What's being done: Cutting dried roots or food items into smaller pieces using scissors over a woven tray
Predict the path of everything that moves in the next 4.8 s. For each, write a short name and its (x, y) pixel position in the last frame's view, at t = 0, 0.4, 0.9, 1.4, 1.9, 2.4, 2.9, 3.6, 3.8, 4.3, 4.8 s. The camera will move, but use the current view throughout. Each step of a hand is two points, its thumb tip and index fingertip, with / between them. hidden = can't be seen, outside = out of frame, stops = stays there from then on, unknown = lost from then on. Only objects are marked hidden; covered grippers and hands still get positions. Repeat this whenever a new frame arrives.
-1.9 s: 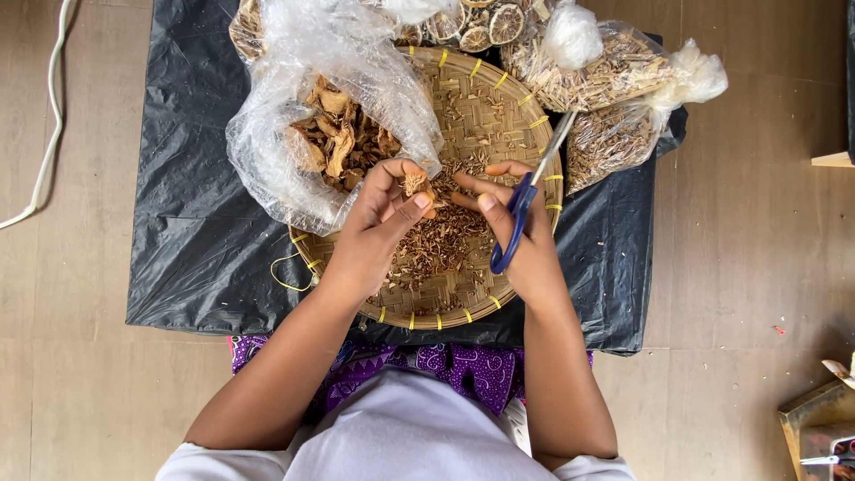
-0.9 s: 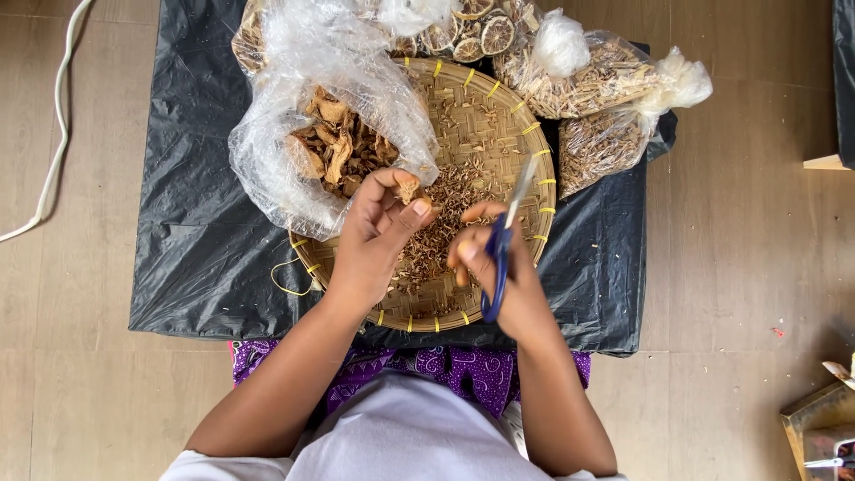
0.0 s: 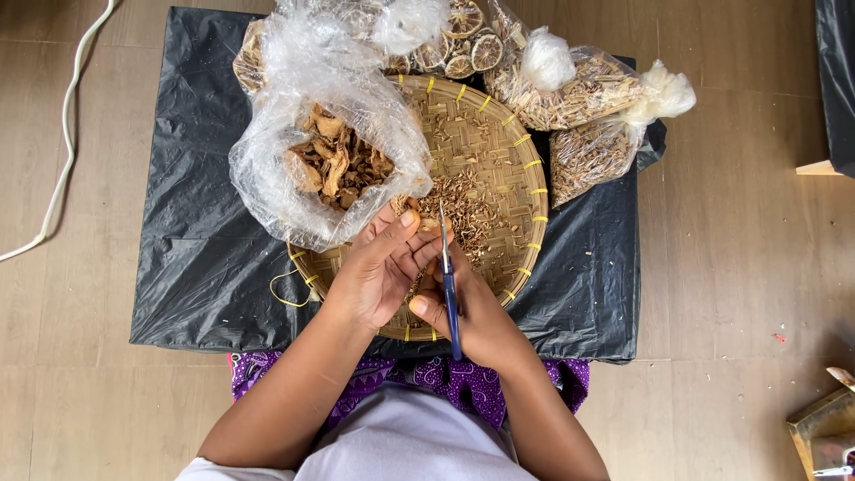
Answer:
blue-handled scissors: (448, 274) (446, 288) (448, 281) (445, 271) (450, 255) (454, 257) (452, 262) (450, 265) stops
dried root piece: (415, 215) (421, 226) (423, 229) (424, 215) (434, 206) (436, 213) (436, 220) (431, 214) (427, 215) (414, 207) (410, 193)
left hand: (411, 220)/(414, 205) (415, 227)/(417, 218) (417, 235)/(412, 228) (417, 217)/(422, 199) (421, 211)/(420, 204) (443, 221)/(436, 200) (441, 228)/(435, 210) (429, 216)/(428, 201) (423, 218)/(424, 198) (424, 221)/(416, 175) (418, 213)/(401, 185)
right hand: (415, 296)/(424, 269) (411, 311)/(422, 288) (415, 297)/(423, 276) (411, 288)/(422, 256) (425, 259)/(433, 269) (430, 259)/(438, 267) (427, 270)/(434, 275) (422, 277)/(432, 268) (420, 281)/(430, 269) (417, 274)/(429, 274) (415, 280)/(429, 278)

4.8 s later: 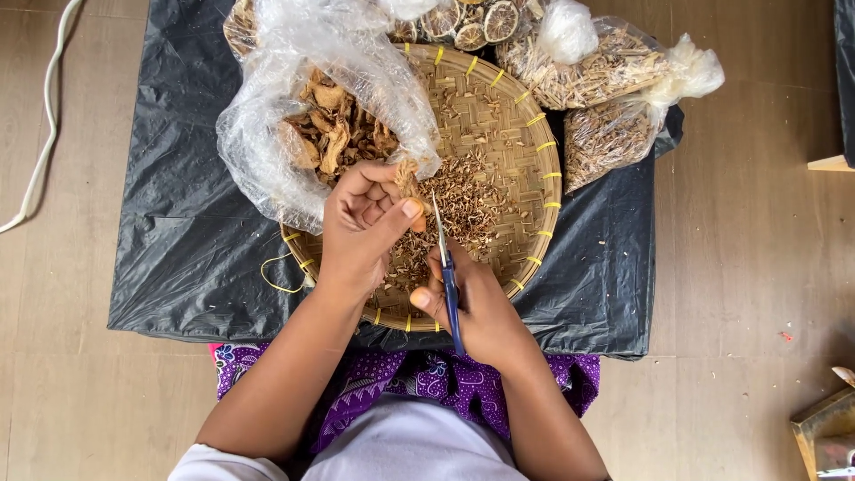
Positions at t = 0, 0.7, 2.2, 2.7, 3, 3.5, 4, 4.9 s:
dried root piece: (409, 184) (413, 177) (407, 198) (430, 213) (425, 206) (434, 215) (434, 209) (425, 204)
left hand: (416, 206)/(399, 175) (416, 199)/(404, 168) (409, 206)/(404, 192) (429, 211)/(422, 204) (423, 207)/(418, 201) (431, 214)/(427, 206) (438, 210)/(431, 202) (426, 200)/(424, 198)
right hand: (412, 278)/(427, 276) (417, 263)/(429, 272) (410, 287)/(426, 274) (415, 284)/(428, 274) (419, 269)/(432, 275) (421, 273)/(433, 275) (425, 262)/(433, 268) (420, 276)/(432, 270)

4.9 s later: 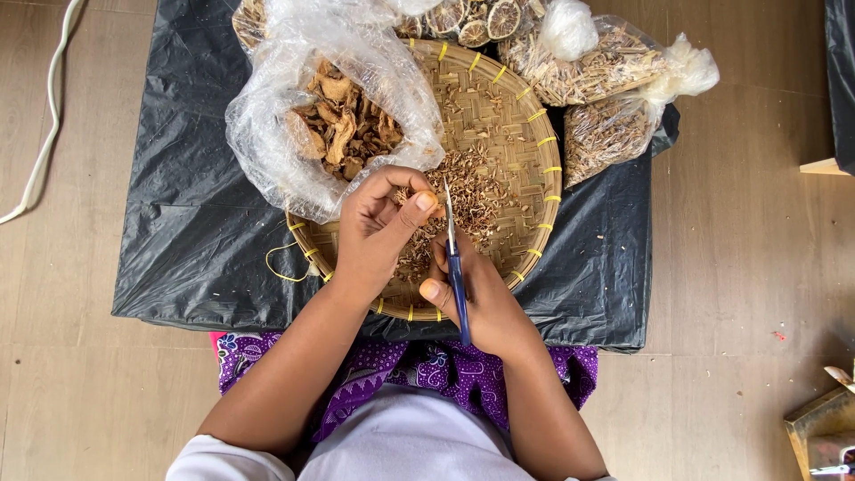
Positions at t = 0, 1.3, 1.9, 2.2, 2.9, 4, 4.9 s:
dried root piece: (427, 199) (413, 174) (421, 177) (419, 180) (409, 177) (414, 199) (409, 192)
left hand: (429, 195)/(427, 193) (413, 196)/(399, 159) (422, 196)/(409, 166) (417, 192)/(409, 161) (411, 193)/(395, 170) (423, 206)/(399, 192) (421, 196)/(397, 184)
right hand: (422, 271)/(434, 266) (407, 287)/(431, 267) (425, 268)/(437, 270) (422, 266)/(434, 273) (413, 276)/(426, 269) (418, 283)/(430, 270) (422, 263)/(434, 276)

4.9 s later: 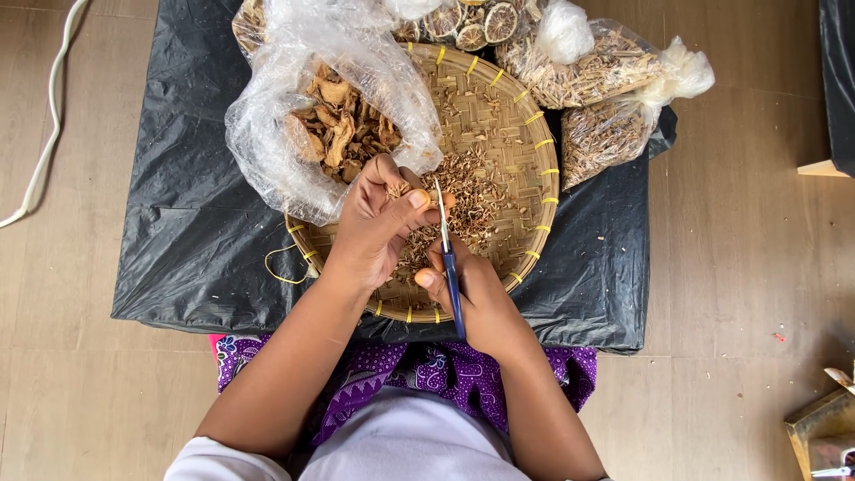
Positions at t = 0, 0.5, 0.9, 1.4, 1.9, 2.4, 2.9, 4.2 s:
dried root piece: (409, 192) (408, 186) (408, 194) (411, 196) (414, 198) (411, 205) (407, 199) (434, 202)
left hand: (421, 196)/(396, 184) (415, 195)/(398, 185) (422, 198)/(406, 189) (425, 202)/(420, 193) (432, 205)/(428, 194) (431, 213)/(426, 203) (430, 208)/(425, 199) (439, 219)/(432, 192)
right hand: (421, 263)/(434, 276) (412, 276)/(426, 270) (411, 278)/(427, 271) (418, 277)/(433, 276) (419, 265)/(433, 272) (415, 280)/(427, 276) (415, 267)/(430, 276) (433, 256)/(441, 264)

